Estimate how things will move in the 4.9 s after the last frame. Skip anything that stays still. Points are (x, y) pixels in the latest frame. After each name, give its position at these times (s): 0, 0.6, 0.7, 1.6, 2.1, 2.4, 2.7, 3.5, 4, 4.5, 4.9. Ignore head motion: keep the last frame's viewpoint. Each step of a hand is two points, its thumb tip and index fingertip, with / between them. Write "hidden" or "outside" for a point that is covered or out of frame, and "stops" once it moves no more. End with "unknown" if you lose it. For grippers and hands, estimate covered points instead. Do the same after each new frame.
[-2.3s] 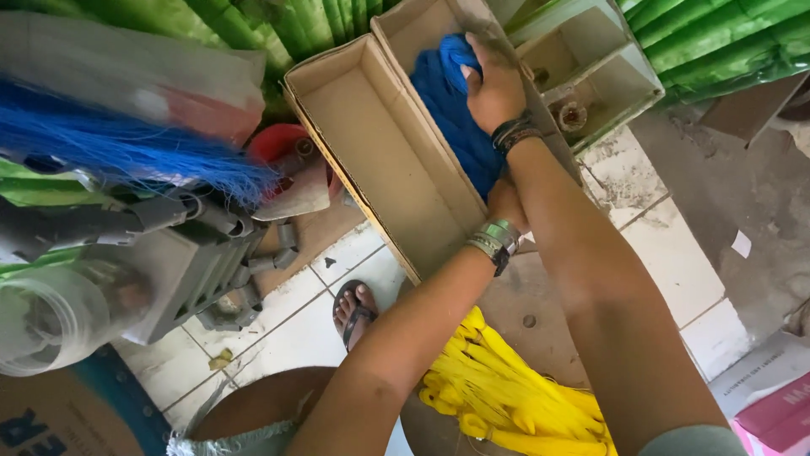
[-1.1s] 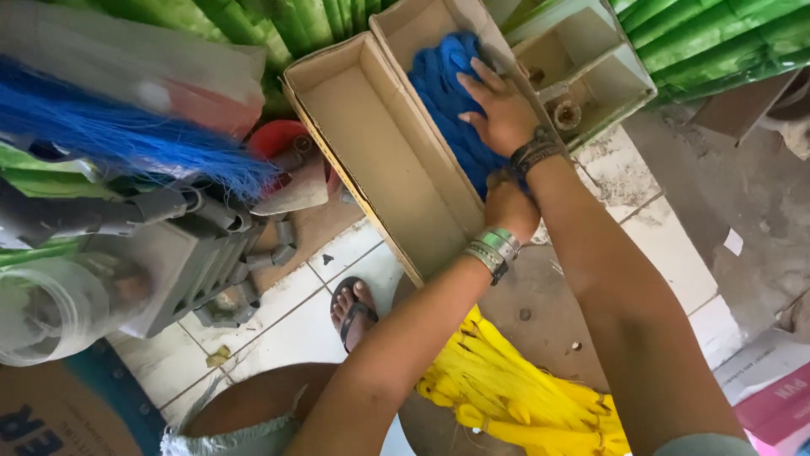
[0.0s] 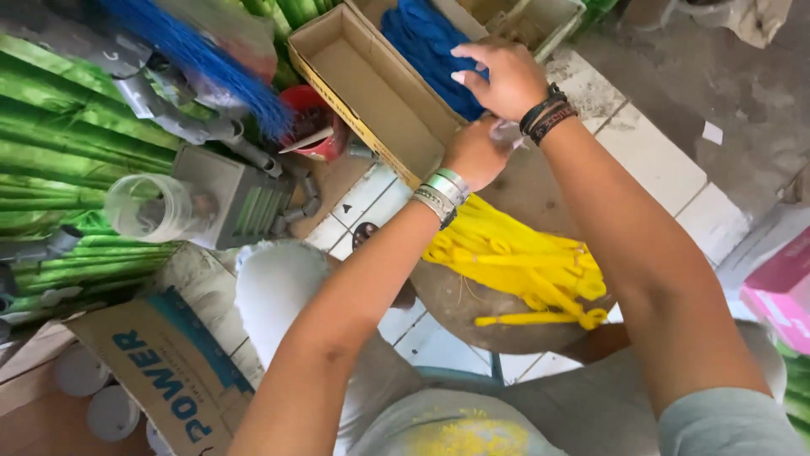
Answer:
yellow cord bundle: hidden hidden hidden (505, 230) (520, 219) (508, 225) (521, 216) (528, 209) (511, 191) (486, 181) (495, 192)
left hand: (517, 138)/(512, 125) (524, 248)/(516, 227) (516, 255)/(510, 236) (504, 238)/(512, 222) (504, 233)/(498, 220) (526, 236)/(525, 207) (521, 232)/(520, 214) (538, 221)/(528, 208) (503, 124)/(533, 135) (452, 135)/(468, 132) (470, 123)/(489, 137)
right hand: (461, 73)/(453, 51) (484, 168)/(475, 144) (498, 185)/(489, 160) (523, 242)/(517, 230) (560, 238)/(553, 202) (544, 235)/(535, 213) (569, 210)/(560, 198) (557, 208)/(546, 197) (512, 230)/(491, 203) (499, 231)/(498, 249) (513, 235)/(494, 257)

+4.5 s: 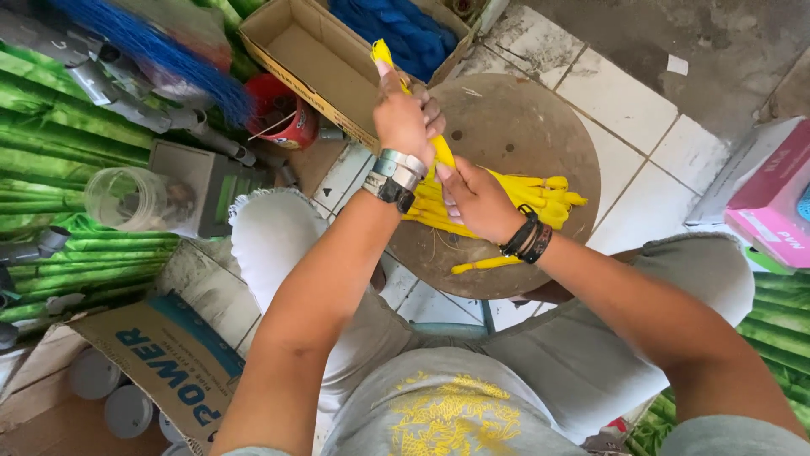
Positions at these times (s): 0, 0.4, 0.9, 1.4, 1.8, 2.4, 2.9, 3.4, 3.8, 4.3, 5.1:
yellow cord bundle: (425, 125) (431, 131) (442, 148) (434, 144) (443, 149) (460, 138) (446, 158) (483, 148) (508, 175) (518, 196) (493, 164)
left hand: (390, 88)/(404, 83) (399, 70)/(419, 81) (418, 90)/(440, 94) (405, 94)/(418, 96) (430, 69)/(428, 97) (462, 115)/(468, 105) (427, 101)/(426, 95) (467, 169)/(472, 142) (485, 195)/(492, 208) (488, 221)/(504, 241) (483, 220)/(491, 236)
right hand: (440, 168)/(445, 187) (449, 166)/(440, 193) (455, 167)/(440, 193) (449, 180)/(452, 190) (461, 152)/(449, 188) (455, 174)/(449, 170) (474, 170)/(448, 150) (489, 153)/(485, 139) (573, 131)/(532, 90) (609, 96)/(552, 122) (512, 130)/(486, 113)

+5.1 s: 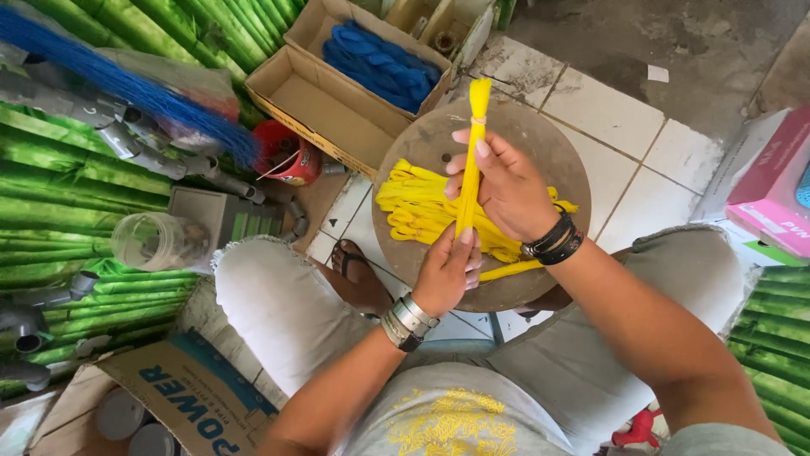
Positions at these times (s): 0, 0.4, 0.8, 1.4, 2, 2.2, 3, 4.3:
yellow cord bundle: (471, 181) (451, 168) (423, 180) (381, 141) (359, 100) (350, 89) (346, 101) (341, 115)
left hand: (469, 233)/(478, 248) (453, 220)/(459, 238) (410, 157)/(435, 158) (351, 108)/(374, 114) (341, 70)/(352, 79) (330, 58)/(335, 71) (333, 83)/(330, 94) (336, 108)/(328, 112)
right hand: (481, 149)/(459, 136) (455, 170)/(435, 161) (436, 191)/(425, 197) (420, 175)/(416, 167) (394, 146)/(395, 136) (389, 129)/(390, 119) (385, 130)/(388, 130) (380, 134)/(379, 140)

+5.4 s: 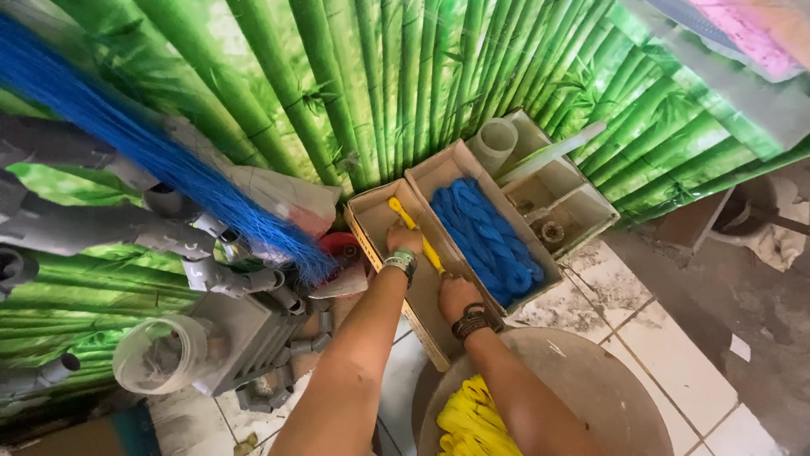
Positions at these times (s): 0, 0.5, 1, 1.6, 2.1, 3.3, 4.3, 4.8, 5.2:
left hand: (419, 223)/(401, 228) (445, 234)/(441, 233) (506, 324)/(511, 313) outside outside outside outside outside outside
right hand: (450, 290)/(452, 298) (468, 312)/(468, 319) (500, 374)/(510, 372) outside outside outside outside outside outside

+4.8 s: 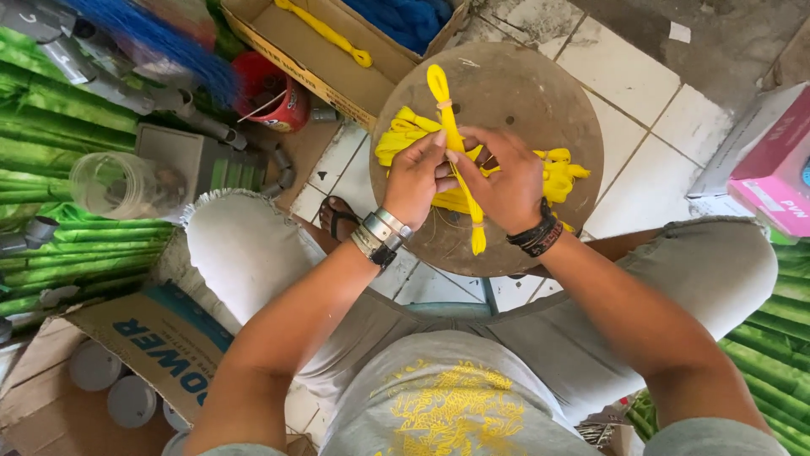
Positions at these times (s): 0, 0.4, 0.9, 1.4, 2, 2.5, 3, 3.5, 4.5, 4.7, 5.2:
yellow cord bundle: (457, 158) (458, 157) (463, 169) (469, 176) (466, 178) (464, 180) (462, 188) (452, 179) (453, 176) (452, 182) (468, 199)
left hand: (443, 132)/(457, 143) (445, 139)/(455, 132) (458, 154)/(459, 144) (464, 163)/(470, 151) (458, 158)/(465, 152) (454, 156)/(461, 149) (457, 160)/(469, 154) (453, 152)/(458, 149) (451, 154)/(464, 166) (456, 153)/(464, 171) (476, 179)/(487, 194)
right hand: (455, 153)/(464, 129) (455, 148)/(464, 128) (465, 140)/(464, 125) (470, 147)/(472, 126) (464, 151)/(465, 128) (462, 147)/(462, 126) (458, 146)/(456, 147) (466, 145)/(469, 144) (465, 136)/(463, 140) (468, 129)/(454, 136) (517, 89)/(477, 114)

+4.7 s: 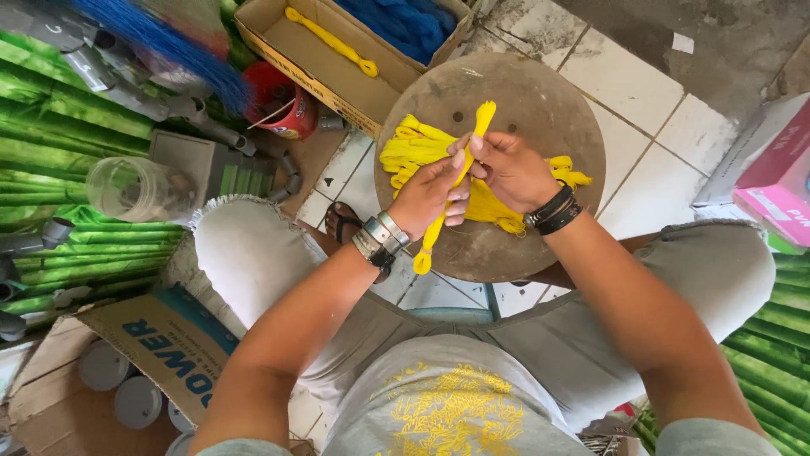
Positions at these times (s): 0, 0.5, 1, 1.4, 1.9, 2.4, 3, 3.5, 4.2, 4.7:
yellow cord bundle: (453, 189) (469, 205) (487, 203) (494, 207) (479, 188) (465, 193) (457, 186) (428, 154) (420, 152) (417, 146)
left hand: (458, 161)/(466, 179) (478, 186)/(488, 201) (472, 192)/(483, 229) (476, 198)/(474, 240) (475, 201)/(477, 213) (477, 202)/(474, 195) (465, 162)/(473, 162) (411, 115)/(431, 121) (386, 113)/(401, 116) (385, 105)/(405, 113)
right hand: (469, 137)/(456, 145) (516, 99)/(478, 123) (559, 85)/(513, 127) (568, 87)/(515, 126) (513, 114)/(504, 97) (477, 150)/(477, 106) (471, 148)/(469, 120) (449, 191)/(438, 190) (444, 196)/(457, 200) (455, 183)/(439, 202)

